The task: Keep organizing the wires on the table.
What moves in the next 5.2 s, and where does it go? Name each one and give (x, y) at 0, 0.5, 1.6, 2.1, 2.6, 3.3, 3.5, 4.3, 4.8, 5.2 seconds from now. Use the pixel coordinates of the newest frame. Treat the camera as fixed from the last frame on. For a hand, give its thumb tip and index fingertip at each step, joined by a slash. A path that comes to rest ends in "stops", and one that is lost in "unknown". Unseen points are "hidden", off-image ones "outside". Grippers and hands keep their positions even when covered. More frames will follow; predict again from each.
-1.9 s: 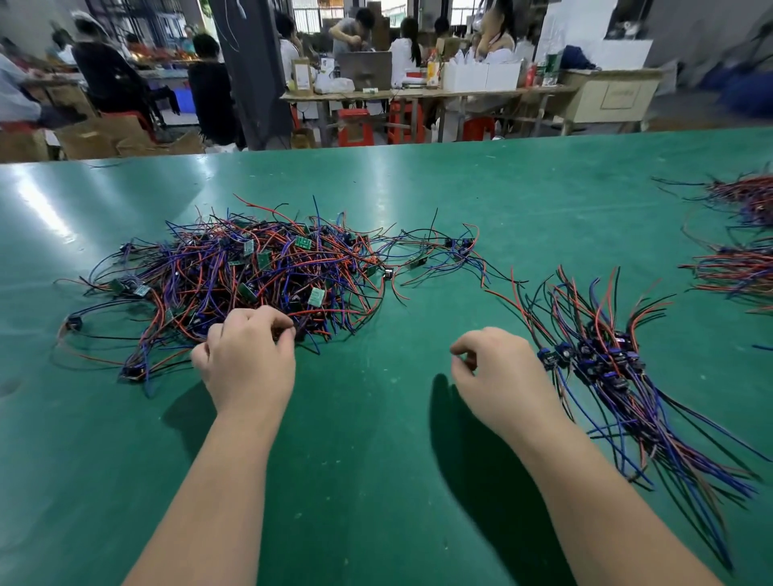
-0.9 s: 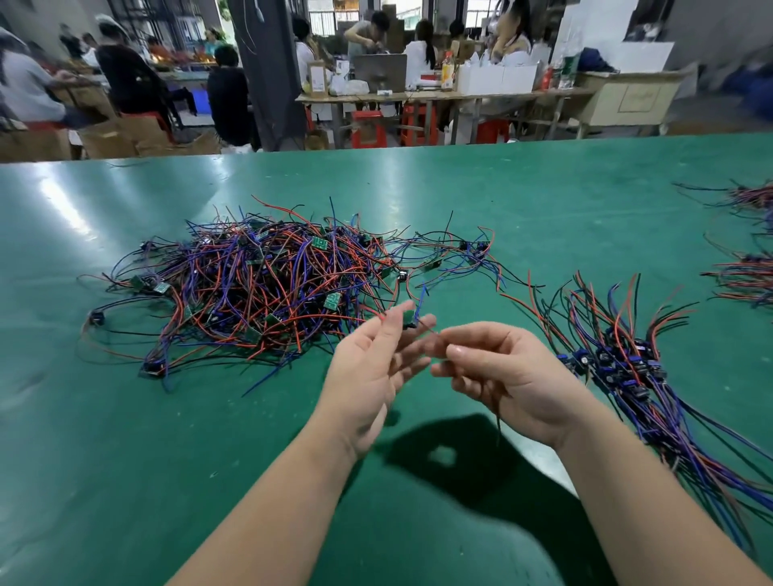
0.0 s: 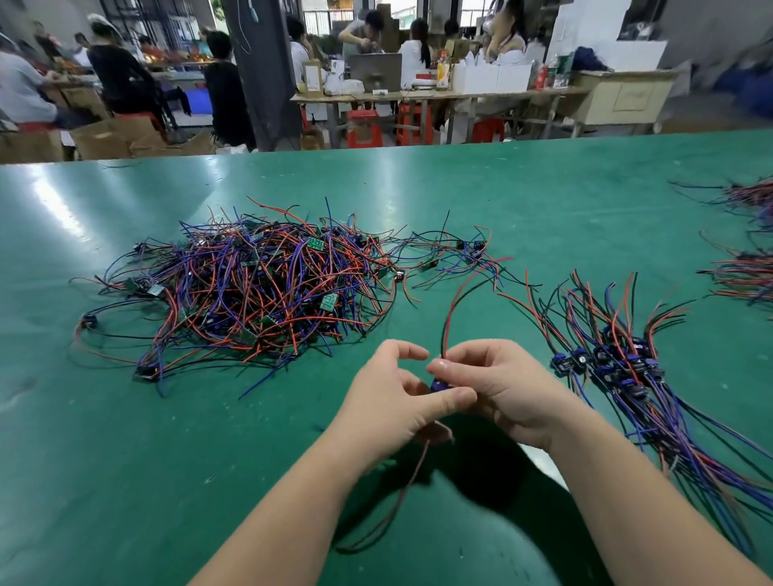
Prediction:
small circuit board with four wires: (441, 387) (450, 381) (411, 345) (468, 359) (459, 406) (463, 428) (437, 402) (553, 370) (564, 380) (577, 391)
small circuit board with four wires: hidden hidden hidden hidden hidden hidden hidden hidden (290, 338) (360, 321)
left hand: (473, 396)/(431, 358) (459, 370)/(458, 386) (453, 346)/(415, 344) (458, 357)/(447, 346) (469, 396)/(458, 396) (475, 410)/(468, 403) (447, 388)/(443, 395) (337, 332)/(319, 303) (282, 332)/(288, 328) (340, 278)/(335, 277)
right hand: (432, 370)/(435, 375) (442, 360)/(451, 361) (436, 352)/(418, 349) (467, 324)/(450, 328) (444, 364)/(442, 374) (561, 299)/(564, 291) (462, 346)/(453, 346) (554, 373)/(552, 363) (506, 351)/(500, 347) (429, 362)/(417, 355)

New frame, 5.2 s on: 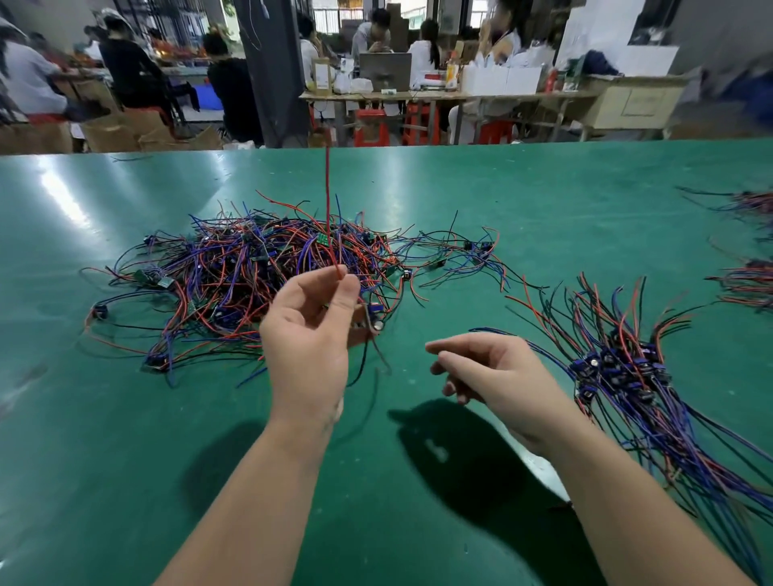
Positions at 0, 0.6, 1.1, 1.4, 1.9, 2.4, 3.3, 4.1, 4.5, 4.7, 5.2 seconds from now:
small circuit board with four wires: (372, 317) (447, 349) (446, 338) (402, 301) (446, 345) (475, 406) (423, 327) (468, 404) (462, 448) (463, 442) (440, 390)
left hand: (353, 274)/(348, 272) (438, 330)/(437, 321) (452, 351)/(442, 323) (412, 307)/(406, 305) (448, 350)/(457, 366) (482, 424)/(478, 434) (445, 327)/(430, 335) (488, 394)/(475, 400) (487, 442)/(485, 439) (482, 429)/(478, 429) (430, 363)/(439, 379)
right hand: (438, 359)/(426, 352) (434, 368)/(427, 348) (455, 332)/(450, 339) (452, 327)/(431, 347) (454, 341)/(432, 352) (524, 310)/(536, 315) (440, 340)/(427, 326) (466, 367)/(462, 357) (493, 324)/(494, 328) (517, 312)/(512, 318) (435, 392)/(440, 390)

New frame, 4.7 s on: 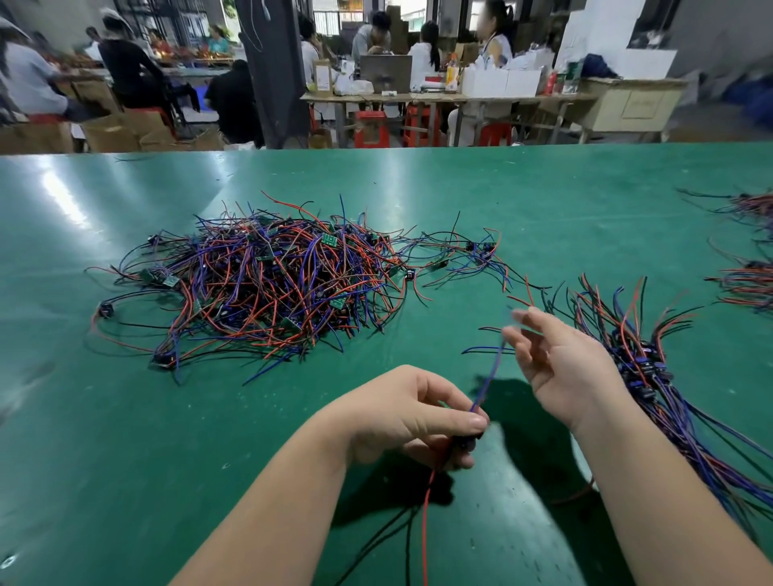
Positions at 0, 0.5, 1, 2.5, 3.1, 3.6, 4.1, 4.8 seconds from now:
small circuit board with four wires: (469, 437) (444, 388) (556, 374) hidden hidden hidden hidden hidden
small circuit board with four wires: hidden hidden (287, 328) (426, 350) (451, 354) (467, 373) (485, 409) (496, 443)
left hand: (487, 425)/(484, 425) (435, 361)/(443, 377) (294, 333)/(275, 312) (444, 355)/(443, 306) (471, 364)/(425, 336) (472, 373)/(465, 366) (492, 404)/(495, 411) (501, 455)/(530, 450)
right hand: (520, 311)/(515, 317) (440, 389)/(445, 387) (550, 378)/(551, 362) (444, 342)/(425, 355) (463, 345)/(463, 348) (453, 353)/(463, 345) (485, 390)/(475, 382) (528, 310)/(537, 319)

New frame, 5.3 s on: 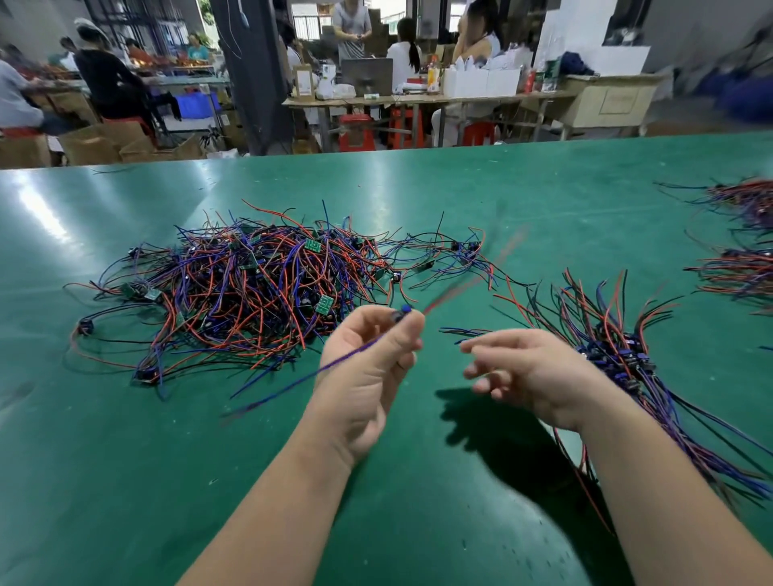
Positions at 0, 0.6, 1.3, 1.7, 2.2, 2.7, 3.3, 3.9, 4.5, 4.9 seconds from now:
small circuit board with four wires: (402, 314) (459, 354) (477, 414) (469, 396) (484, 468) (428, 377) (517, 335) (541, 349) hidden hidden
small circuit board with four wires: (324, 304) (324, 304) (324, 304) (324, 304) (324, 304) (324, 304) (324, 304) (324, 304) (326, 309) (396, 308)
left hand: (425, 328)/(400, 319) (433, 340)/(430, 325) (485, 398)/(480, 402) (479, 385)/(476, 393) (496, 463)/(487, 462) (434, 362)/(431, 373) (372, 344)/(378, 343) (230, 307)/(222, 290) (329, 330)/(315, 308) (381, 328)/(393, 324)
right hand: (469, 348)/(457, 352) (467, 333)/(455, 344) (611, 284)/(605, 285) (467, 353)/(458, 355) (514, 311)/(525, 313) (513, 310)/(513, 301) (512, 339)/(511, 330) (542, 335)/(539, 329) (461, 351)/(450, 353) (443, 344)/(434, 349)

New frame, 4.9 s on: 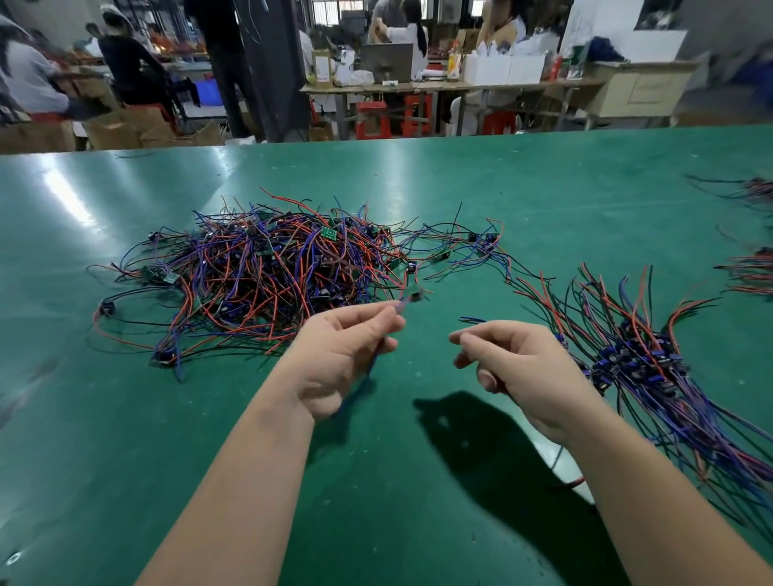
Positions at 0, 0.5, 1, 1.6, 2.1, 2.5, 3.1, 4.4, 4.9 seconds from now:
small circuit board with four wires: (413, 297) (481, 348) (473, 409) (454, 468) (418, 309) (489, 356) (517, 443) (546, 300) (560, 342)
left hand: (397, 317)/(409, 314) (493, 377)/(496, 389) (488, 398)/(484, 402) (479, 454)/(502, 447) (430, 313)/(412, 313) (454, 379)/(472, 362) (526, 452)/(512, 443) (418, 319)/(434, 339) (332, 331)/(325, 318)
right hand: (459, 336)/(450, 341) (489, 320)/(475, 311) (499, 319)/(503, 323) (517, 294)/(515, 323) (472, 338)/(452, 332) (490, 322)/(480, 324) (519, 312)/(531, 311) (532, 308)/(539, 287) (570, 336)/(567, 338)

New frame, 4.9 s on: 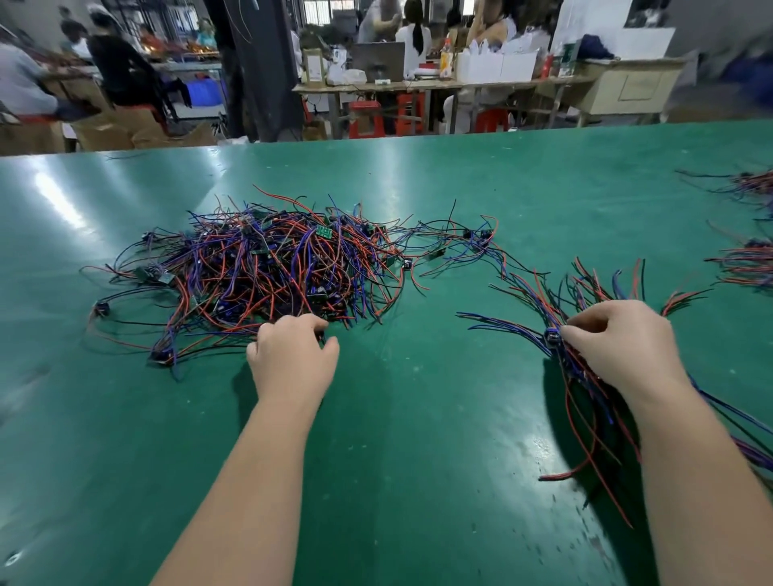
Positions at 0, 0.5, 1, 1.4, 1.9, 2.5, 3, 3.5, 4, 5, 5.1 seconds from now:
small circuit board with four wires: hidden hidden (402, 345) (424, 295) (433, 332) (464, 340) (473, 360) (500, 394) (505, 372) (461, 311) (481, 303)
left hand: (330, 328)/(323, 315) (360, 291)/(359, 291) (506, 438)/(515, 429) (399, 298)/(421, 312) (424, 302)/(450, 295) (472, 349)/(470, 345) (481, 370)/(482, 369) (513, 407)/(510, 404) (519, 398)/(508, 377) (481, 339)/(469, 330) (479, 337)/(477, 316)
right hand: (565, 329)/(562, 331) (492, 314)/(479, 313) (448, 371)/(433, 356) (468, 355)/(458, 331) (494, 312)/(466, 320) (464, 328)/(468, 335) (462, 339)/(457, 344) (555, 283)/(563, 282) (571, 265)/(541, 272) (477, 311)/(470, 303) (492, 297)/(485, 297)

